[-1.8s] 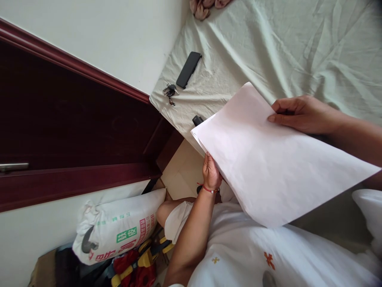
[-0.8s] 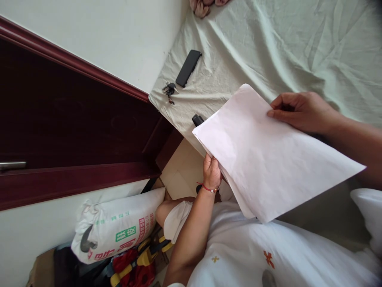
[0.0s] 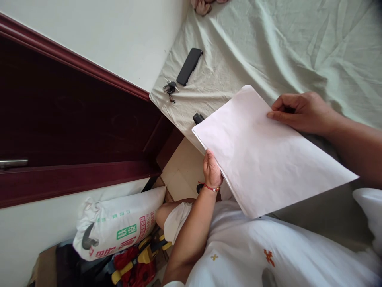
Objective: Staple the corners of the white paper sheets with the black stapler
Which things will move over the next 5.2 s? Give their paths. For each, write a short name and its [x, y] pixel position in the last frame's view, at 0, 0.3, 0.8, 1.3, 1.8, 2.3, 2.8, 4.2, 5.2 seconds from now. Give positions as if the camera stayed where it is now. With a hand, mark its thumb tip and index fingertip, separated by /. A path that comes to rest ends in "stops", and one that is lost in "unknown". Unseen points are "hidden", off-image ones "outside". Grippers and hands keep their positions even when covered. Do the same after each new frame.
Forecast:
stack of white paper sheets: [261, 153] [260, 153] [255, 149] [254, 150] [258, 144] [269, 155] [276, 161] [277, 154] [284, 160]
left hand: [208, 151]/[216, 146] [211, 150]/[219, 148] [214, 150]/[220, 155] [213, 150]/[218, 149] [215, 153]/[222, 154] [211, 135]/[207, 125] [222, 139]/[218, 139] [224, 133]/[216, 118] [216, 136]/[220, 133]
right hand: [268, 116]/[274, 115] [267, 118]/[274, 117] [266, 118]/[274, 117] [266, 120]/[274, 119] [273, 123]/[265, 117] [273, 127]/[269, 132] [271, 121]/[272, 129] [275, 106]/[273, 121] [269, 118]/[270, 118]

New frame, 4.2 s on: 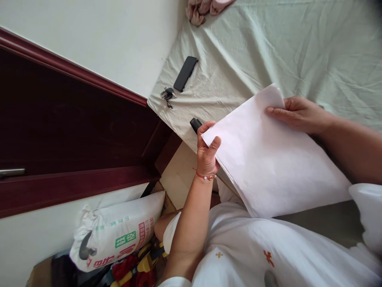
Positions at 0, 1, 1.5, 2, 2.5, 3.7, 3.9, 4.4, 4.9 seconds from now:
stack of white paper sheets: [270, 156] [277, 162] [280, 163] [279, 166] [278, 166] [255, 157] [251, 155] [248, 154] [246, 152]
left hand: [219, 137]/[211, 123] [212, 140]/[216, 137] [208, 142]/[214, 144] [206, 140]/[214, 143] [206, 139]/[213, 140] [195, 143]/[199, 139] [192, 142]/[196, 139] [191, 140]/[195, 138] [200, 143]/[210, 146]
right hand: [266, 111]/[266, 124] [261, 122]/[263, 122] [263, 126]/[262, 122] [264, 134]/[259, 124] [262, 135]/[259, 126] [260, 133]/[263, 130] [260, 134]/[266, 132] [262, 143]/[264, 138] [261, 140]/[258, 133]

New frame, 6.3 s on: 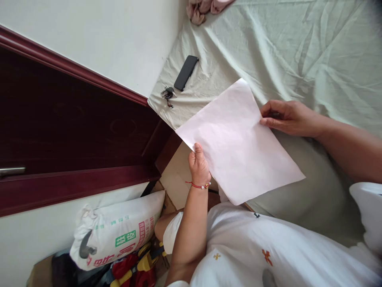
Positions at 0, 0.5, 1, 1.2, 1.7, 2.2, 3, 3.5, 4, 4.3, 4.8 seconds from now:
stack of white paper sheets: [239, 143] [251, 154] [245, 153] [243, 153] [245, 156] [248, 150] [257, 156] [265, 163] [264, 163] [263, 163] [266, 162]
left hand: [196, 144]/[199, 160] [198, 143]/[200, 131] [211, 150]/[190, 112] [210, 149]/[189, 112] [213, 146]/[194, 117] [203, 129]/[203, 124] [210, 134]/[212, 133] [212, 138]/[209, 148] [211, 141]/[210, 147] stops
right hand: [262, 123]/[262, 120] [268, 131]/[278, 138] [269, 133]/[283, 137] [268, 135]/[284, 137] [267, 131]/[279, 136] [266, 130]/[272, 138] [264, 115]/[275, 124] [261, 115]/[281, 120] [261, 116]/[277, 122] [260, 118]/[269, 125] [262, 115]/[272, 123]

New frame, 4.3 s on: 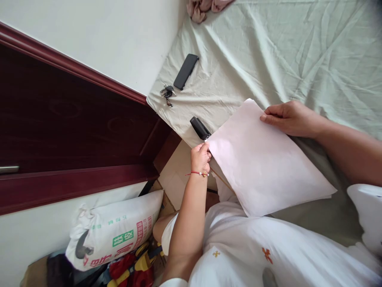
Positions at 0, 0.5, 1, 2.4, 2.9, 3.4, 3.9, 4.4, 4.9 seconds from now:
stack of white paper sheets: [263, 163] [266, 162] [267, 162] [271, 165] [268, 165] [272, 155] [279, 164] [270, 168] [251, 154]
left hand: [210, 142]/[208, 147] [209, 140]/[208, 146] [202, 135]/[196, 128] [172, 161]/[185, 139] unknown
right hand: [260, 118]/[269, 125] [263, 115]/[272, 123] [262, 116]/[272, 123] [262, 118]/[274, 123] [263, 118]/[274, 123] [262, 119]/[274, 125] [274, 111]/[279, 117] [269, 127]/[269, 132] [271, 134]/[257, 134]

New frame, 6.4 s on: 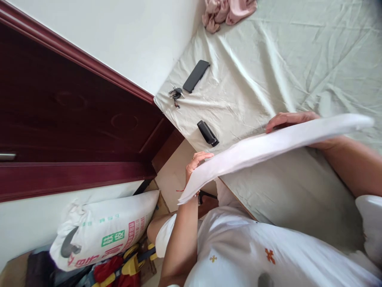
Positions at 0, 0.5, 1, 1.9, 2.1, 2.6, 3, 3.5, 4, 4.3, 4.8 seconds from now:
stack of white paper sheets: [263, 147] [232, 127] [236, 167] [282, 179] [280, 178] [271, 172] [274, 171] stops
left hand: [211, 163]/[209, 157] [202, 159]/[200, 153] [200, 169]/[201, 171] [229, 157]/[224, 158] [223, 156]/[217, 159] [219, 146]/[212, 151] [216, 145]/[208, 146] [220, 149]/[204, 135] [218, 149]/[205, 136] [212, 151]/[207, 137] [212, 154]/[207, 138]
right hand: [281, 140]/[270, 131] [274, 135]/[272, 136] [285, 116]/[268, 116] [267, 132]/[269, 137] [267, 132]/[270, 136] [266, 131]/[267, 133] [268, 128]/[270, 132] stops

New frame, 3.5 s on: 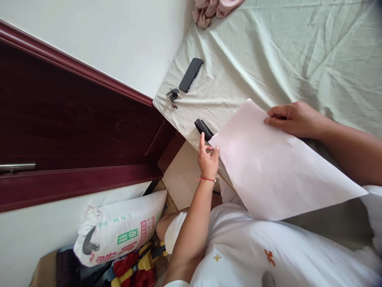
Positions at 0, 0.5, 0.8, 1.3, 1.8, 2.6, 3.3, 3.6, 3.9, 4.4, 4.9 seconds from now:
stack of white paper sheets: [273, 164] [272, 164] [273, 163] [273, 164] [283, 163] [266, 156] [266, 157] [265, 160] [264, 158] [259, 155] [260, 154]
left hand: [218, 146]/[201, 133] [216, 147]/[203, 134] [211, 149]/[205, 135] [210, 152]/[205, 136] [207, 149]/[212, 154] [223, 152]/[222, 154] [215, 148]/[215, 146] [214, 150]/[219, 152] [215, 149]/[216, 146] [214, 149]/[213, 145] [213, 151]/[213, 149]
right hand: [264, 122]/[268, 125] [265, 120]/[269, 124] [265, 120]/[268, 124] [265, 121]/[270, 124] [270, 119]/[275, 122] [270, 124]/[265, 118] [268, 124]/[269, 119] [266, 124]/[275, 128] [266, 124]/[265, 117] [266, 121]/[267, 117] [267, 117]/[271, 116]

